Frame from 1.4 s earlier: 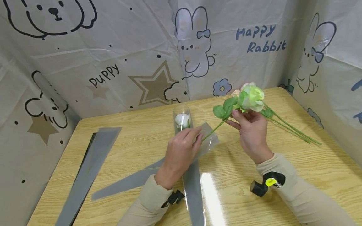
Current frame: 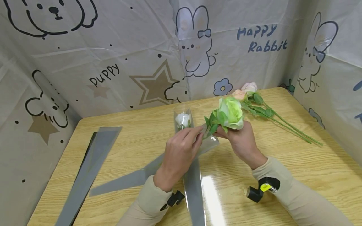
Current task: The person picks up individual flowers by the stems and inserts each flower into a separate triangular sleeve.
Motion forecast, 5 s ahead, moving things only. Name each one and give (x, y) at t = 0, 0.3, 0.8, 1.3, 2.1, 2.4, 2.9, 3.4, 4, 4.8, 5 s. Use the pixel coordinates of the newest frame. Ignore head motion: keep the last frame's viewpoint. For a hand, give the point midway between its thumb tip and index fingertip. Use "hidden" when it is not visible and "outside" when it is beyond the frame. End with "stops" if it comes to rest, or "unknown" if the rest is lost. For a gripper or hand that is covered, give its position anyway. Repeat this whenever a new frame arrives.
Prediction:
light green rose: (228, 114) (227, 118) (228, 120) (224, 129) (224, 126) (225, 125) (225, 128) (225, 129) (227, 127) (226, 130) (226, 131)
gray triangular plastic sleeve: (154, 168) (154, 168) (156, 169) (156, 168) (149, 164) (148, 165) (146, 166) (150, 165) (153, 167) (148, 170) (148, 170)
left hand: (198, 131) (198, 131) (202, 133) (203, 134) (192, 127) (190, 125) (188, 124) (195, 128) (199, 131) (192, 125) (194, 126)
right hand: (212, 121) (210, 124) (211, 126) (208, 133) (219, 128) (217, 130) (202, 138) (191, 147) (196, 143) (195, 147) (195, 147)

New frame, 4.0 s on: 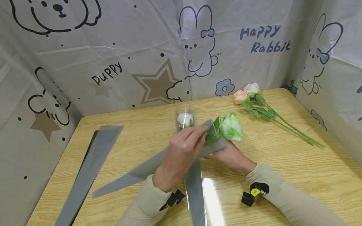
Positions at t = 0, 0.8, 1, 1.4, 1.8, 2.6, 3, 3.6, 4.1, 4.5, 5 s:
light green rose: (229, 127) (228, 131) (228, 131) (228, 132) (227, 132) (218, 124) (214, 122) (211, 124) (209, 127) (209, 128) (211, 129)
gray triangular plastic sleeve: (154, 166) (150, 169) (150, 169) (151, 170) (148, 171) (140, 174) (139, 175) (139, 173) (142, 171) (143, 173) (144, 176)
left hand: (202, 131) (194, 125) (196, 126) (200, 129) (195, 127) (185, 121) (183, 120) (185, 122) (190, 125) (194, 128) (198, 131)
right hand: (197, 143) (197, 147) (197, 147) (197, 149) (194, 145) (212, 131) (223, 112) (222, 114) (221, 117) stops

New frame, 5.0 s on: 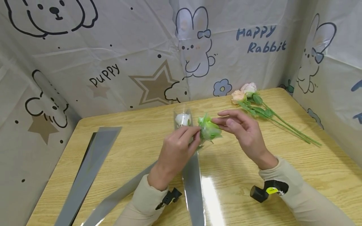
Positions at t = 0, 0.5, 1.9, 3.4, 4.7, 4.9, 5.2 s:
light green rose: (208, 129) (207, 128) (206, 123) (204, 129) (201, 138) (201, 140) (202, 142)
gray triangular plastic sleeve: (141, 176) (139, 176) (139, 175) (138, 174) (141, 171) (141, 171) (143, 167)
left hand: (195, 131) (188, 127) (187, 125) (187, 125) (191, 129) (192, 130) (194, 131)
right hand: (217, 118) (218, 117) (219, 116) (215, 122) (205, 134) (204, 135) (204, 138)

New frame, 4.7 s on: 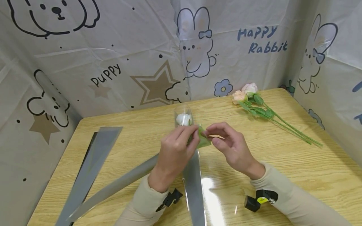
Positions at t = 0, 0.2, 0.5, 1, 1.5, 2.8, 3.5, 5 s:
light green rose: (203, 138) (202, 139) (204, 142) (204, 148) hidden (216, 132) (216, 119) (163, 121)
gray triangular plastic sleeve: (143, 170) (142, 170) (144, 167) (144, 165) (143, 163) (169, 155) (193, 157) (167, 167)
left hand: (192, 129) (193, 129) (196, 131) (198, 133) (202, 136) (198, 131) (197, 130) (155, 127)
right hand: (206, 133) (205, 135) (205, 138) (208, 145) (205, 151) (228, 121) (240, 104) (227, 120)

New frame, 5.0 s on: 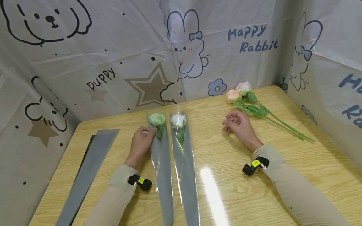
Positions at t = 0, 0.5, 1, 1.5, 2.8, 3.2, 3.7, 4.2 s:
gray triangular plastic sleeve: (88, 174) (88, 174) (88, 174) (88, 174) (105, 138) (106, 137) (100, 127) (103, 122)
left hand: (151, 128) (152, 129) (155, 131) (144, 130) (107, 143) (106, 142) (99, 131) (102, 121)

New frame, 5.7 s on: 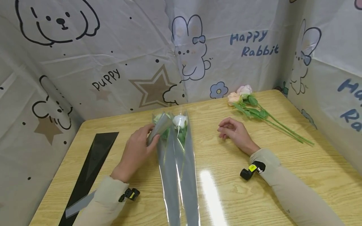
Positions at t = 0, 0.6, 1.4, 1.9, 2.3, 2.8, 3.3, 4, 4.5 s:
gray triangular plastic sleeve: (116, 173) (131, 177) (149, 171) (149, 169) stops
left hand: (154, 130) (178, 141) (198, 145) (200, 138) (199, 138) (199, 138) (198, 137) (196, 136) (195, 135)
right hand: (214, 126) (201, 133) (203, 132) (201, 133) (201, 135) (201, 136) (202, 136) (203, 133) (205, 133)

